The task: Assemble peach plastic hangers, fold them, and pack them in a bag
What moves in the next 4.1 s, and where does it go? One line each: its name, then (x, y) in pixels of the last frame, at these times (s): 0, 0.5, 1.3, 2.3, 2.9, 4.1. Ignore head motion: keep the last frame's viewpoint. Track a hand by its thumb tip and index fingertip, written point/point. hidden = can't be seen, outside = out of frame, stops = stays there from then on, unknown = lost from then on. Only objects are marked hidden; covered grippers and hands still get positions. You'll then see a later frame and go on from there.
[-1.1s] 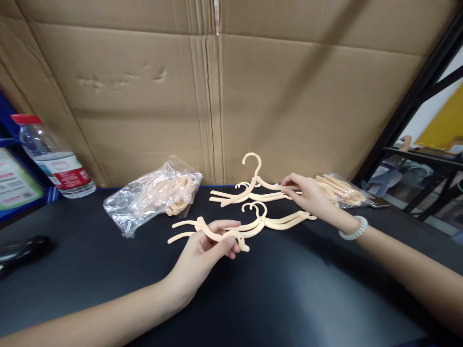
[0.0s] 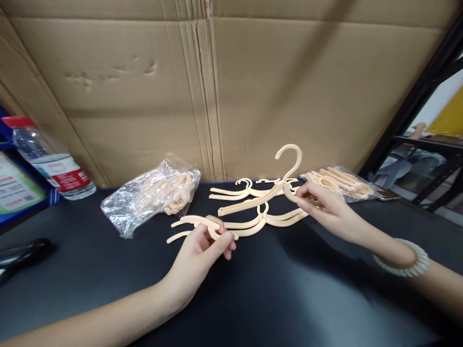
peach plastic hanger: (282, 186) (292, 194) (296, 199) (295, 198) (294, 204) (282, 195)
right hand: (297, 199)/(297, 203) (298, 203)/(302, 211) (298, 205)/(304, 215) (300, 204)/(302, 209) (300, 207)/(301, 211) (296, 207)/(299, 214)

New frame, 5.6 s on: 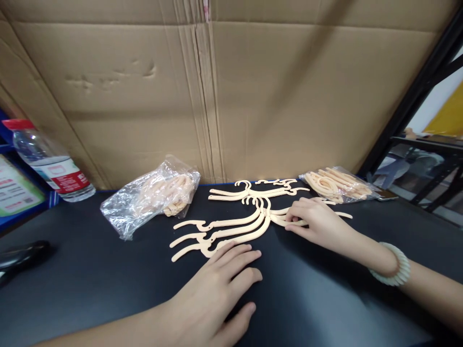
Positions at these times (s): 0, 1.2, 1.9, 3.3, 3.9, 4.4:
peach hanger end piece: (284, 181) (284, 181) (284, 181) (277, 180) (247, 206) (214, 237)
left hand: (248, 308)/(269, 284) (245, 302)/(263, 275) (246, 302)/(263, 274) (248, 307)/(269, 291) (245, 279)/(257, 257) (235, 241)/(237, 260)
right hand: (287, 225)/(290, 227) (283, 226)/(282, 231) (283, 227)/(281, 232) (279, 181)/(276, 181) (260, 201)/(263, 199) (251, 201)/(252, 204)

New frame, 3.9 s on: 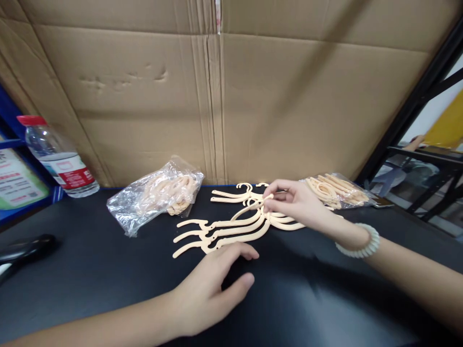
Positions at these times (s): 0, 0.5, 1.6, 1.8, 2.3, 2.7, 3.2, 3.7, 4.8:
peach plastic hanger: (249, 196) (249, 196) (285, 201) (289, 208) (300, 209) (304, 214) (303, 218) (303, 217) (289, 206)
peach hanger end piece: (252, 206) (222, 234) (205, 230) (206, 226) (216, 221) (216, 220) (215, 219) (215, 220) (211, 220)
left hand: (248, 276)/(259, 256) (239, 240)/(240, 258) (234, 235)/(234, 241) (233, 231)/(230, 239) (236, 236)/(232, 240) (234, 235)/(229, 239) (234, 234)/(227, 238) (233, 232)/(233, 238) (236, 231)/(228, 236)
right hand: (264, 203)/(266, 201) (255, 203)/(255, 206) (292, 212)/(286, 211) (295, 214)/(294, 218) (305, 213)/(300, 212) (306, 217)/(300, 216) (305, 219)/(299, 217) (304, 220)/(299, 220) (297, 217)/(296, 221)

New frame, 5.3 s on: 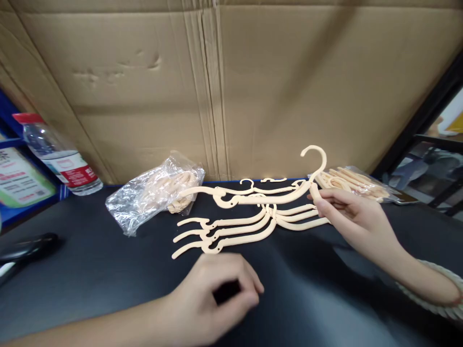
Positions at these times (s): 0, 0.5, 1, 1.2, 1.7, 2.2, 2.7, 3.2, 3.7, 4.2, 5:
peach plastic hanger: (310, 185) (274, 238) (271, 225) (271, 225) (277, 221) stops
peach hanger end piece: (213, 193) (191, 252) (194, 242) (195, 242) (203, 242) (203, 239) (203, 239) (203, 238) (202, 237) (202, 236) (196, 239)
left hand: (256, 291)/(257, 307) (255, 320)/(273, 310) (249, 310)/(270, 282) (249, 309)/(272, 281) (249, 309)/(272, 280) (250, 307)/(273, 278) (250, 308)/(271, 280) (250, 305)/(269, 278) (251, 307)/(269, 280) stops
right hand: (315, 203)/(310, 206) (296, 239)/(284, 228) (297, 233)/(280, 216) (295, 232)/(288, 228) (297, 226)/(294, 226) (293, 226)/(280, 209) (290, 228)/(282, 207) (289, 229)/(280, 212) (289, 230)/(279, 213) (291, 224)/(282, 210) (317, 196)/(299, 193)

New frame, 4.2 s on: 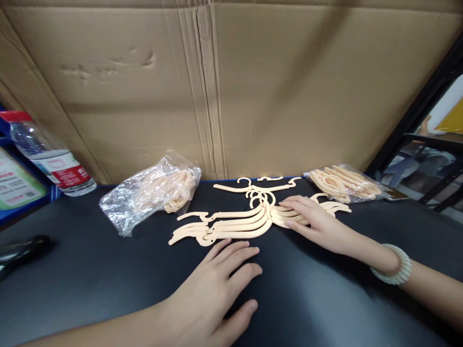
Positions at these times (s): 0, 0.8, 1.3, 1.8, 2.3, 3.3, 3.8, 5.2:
peach plastic hanger: (250, 187) (250, 187) (250, 187) (250, 187) (250, 187) (251, 179) (289, 187) (302, 210)
peach hanger end piece: (198, 234) (182, 235) stops
peach hanger end piece: (270, 178) (270, 178) (270, 178) (272, 176) (251, 226) (215, 231) (204, 223) (208, 218)
left hand: (248, 302)/(266, 276) (249, 304)/(268, 277) (246, 304)/(267, 279) (248, 307)/(268, 280) (246, 249)/(249, 222) (247, 249)/(232, 246) (234, 233)/(229, 238) (232, 235)/(222, 238)
right hand: (287, 221)/(278, 208) (312, 194)/(295, 191) (282, 178)/(274, 176) (278, 176)/(274, 181) (261, 203)/(253, 208) (274, 183)/(271, 184) (309, 205)/(304, 199) (312, 211)/(306, 212)

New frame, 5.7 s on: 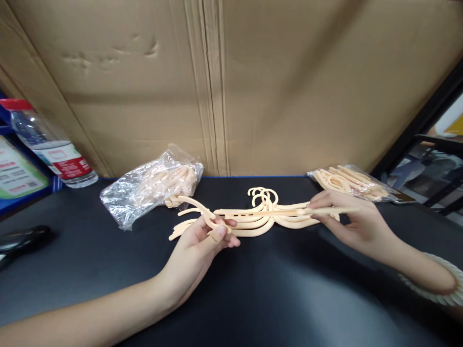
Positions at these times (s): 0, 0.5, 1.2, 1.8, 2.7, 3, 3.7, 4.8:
peach plastic hanger: (307, 211) (316, 218) (315, 219) (307, 224) (309, 208) (312, 210) (313, 214) (304, 184)
peach hanger end piece: (207, 214) (207, 215) (210, 214) (205, 214) (204, 214) (206, 214) (213, 214) (202, 201)
left hand: (232, 225)/(227, 230) (231, 227)/(229, 233) (233, 227)/(230, 232) (231, 227)/(220, 233) (227, 222)/(225, 230) (229, 226)/(229, 233) (230, 227)/(230, 236) (252, 273)/(250, 286)
right hand: (316, 213)/(311, 216) (321, 217)/(318, 217) (323, 218)/(317, 216) (319, 221)/(310, 222) (325, 214)/(312, 213) (326, 215)/(319, 219) (325, 218)/(312, 220) (319, 208)/(312, 214)

